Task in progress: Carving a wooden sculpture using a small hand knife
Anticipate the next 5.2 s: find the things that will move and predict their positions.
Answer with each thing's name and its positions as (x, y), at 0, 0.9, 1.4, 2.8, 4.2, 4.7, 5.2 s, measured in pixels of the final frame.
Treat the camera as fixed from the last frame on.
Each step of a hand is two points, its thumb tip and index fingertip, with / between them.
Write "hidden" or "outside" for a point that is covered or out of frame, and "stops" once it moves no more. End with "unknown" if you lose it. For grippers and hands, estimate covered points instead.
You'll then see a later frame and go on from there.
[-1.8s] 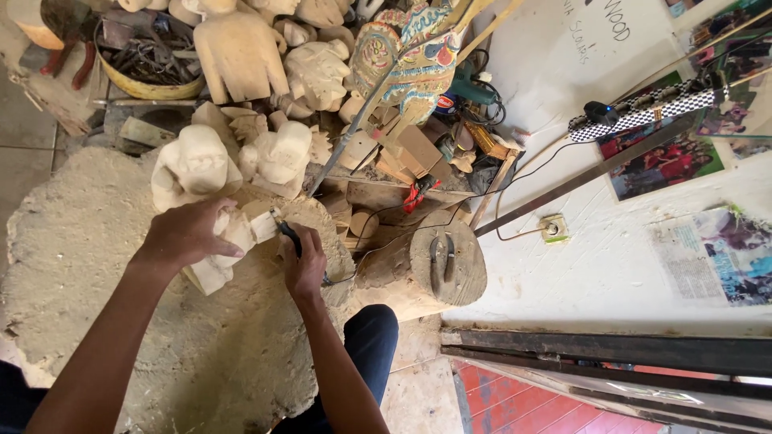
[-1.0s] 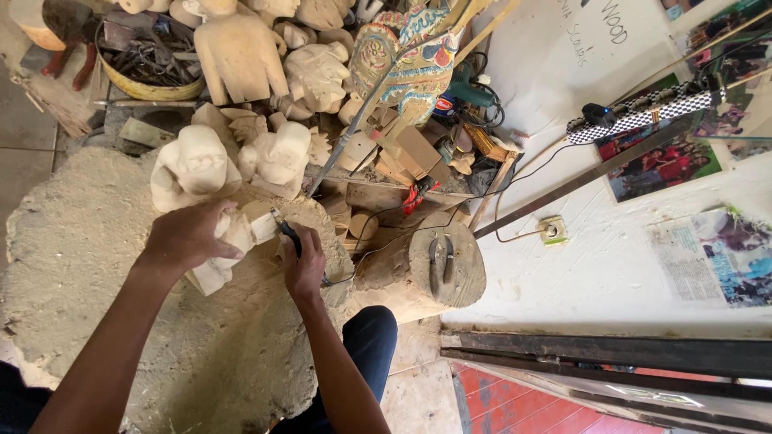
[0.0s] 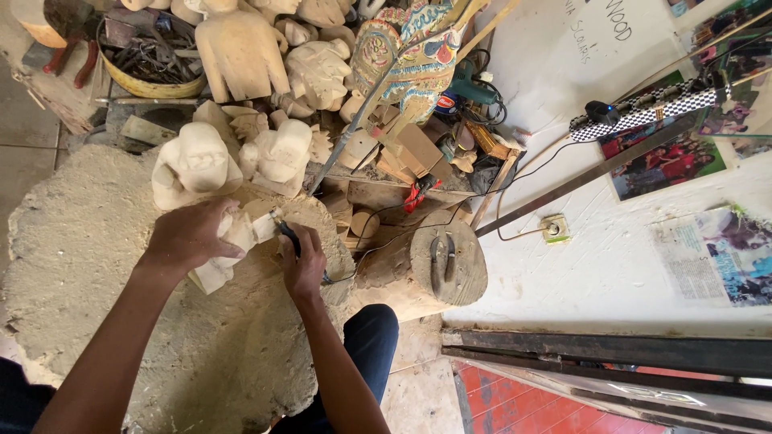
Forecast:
small pale wooden figurine with blocky feet: (233, 245) (232, 245) (234, 244) (231, 245) (229, 233) (230, 232) (236, 230)
left hand: (241, 252)/(236, 205) (239, 254)/(237, 207) (242, 254)/(241, 207) (243, 255)/(240, 210) (252, 234)/(230, 206) (250, 252)/(230, 209) (248, 234)/(241, 203)
right hand: (282, 235)/(288, 225) (284, 234)/(289, 224) (285, 237)/(289, 227) (291, 246)/(297, 236) (271, 240)/(277, 235) stops

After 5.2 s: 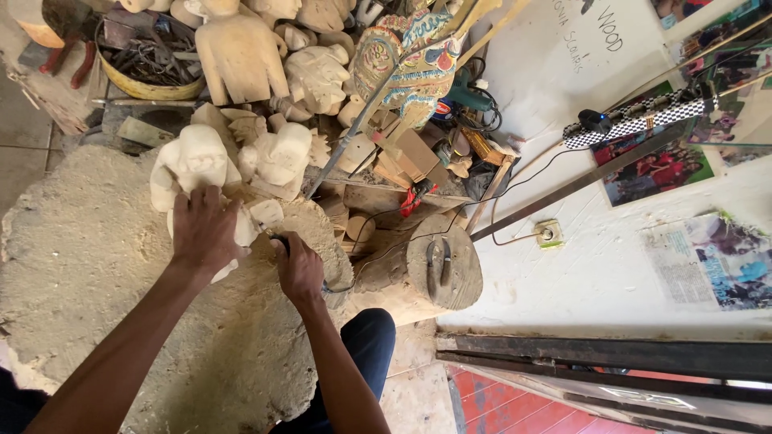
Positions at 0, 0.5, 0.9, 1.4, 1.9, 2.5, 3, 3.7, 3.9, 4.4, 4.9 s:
left hand: (245, 237)/(239, 206) (252, 250)/(240, 203) (250, 250)/(237, 207) (254, 248)/(238, 199) (254, 250)/(236, 204) (253, 250)/(239, 203) (252, 248)/(237, 205) (251, 253)/(237, 207) (251, 251)/(236, 208) (248, 253)/(236, 208) (252, 244)/(233, 207)
right hand: (271, 241)/(277, 241) (274, 240)/(280, 241) (272, 238)/(279, 239) (270, 240)/(276, 239) (271, 240)/(279, 239) (271, 242)/(278, 239) (269, 242)/(276, 240) (279, 234)/(286, 235) (285, 231)/(289, 233) (288, 228)/(291, 230) (274, 237)/(281, 236)

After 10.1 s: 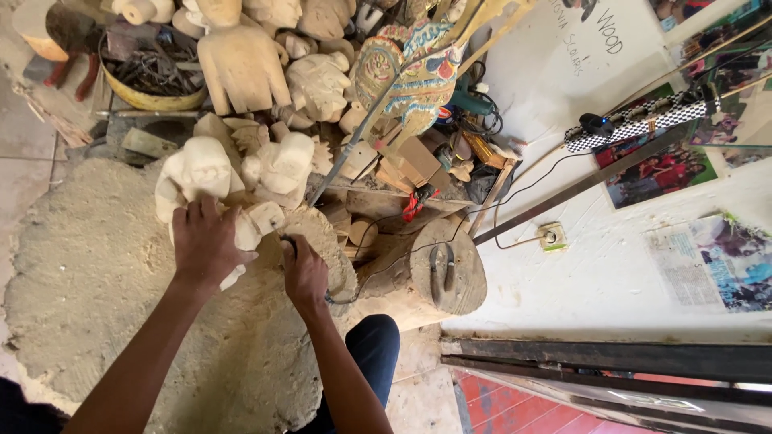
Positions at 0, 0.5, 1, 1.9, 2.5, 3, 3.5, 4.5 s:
right hand: (284, 244)/(284, 241) (284, 241)/(286, 239) (293, 237)/(294, 235) (278, 247)/(282, 243) (297, 239)/(295, 236) stops

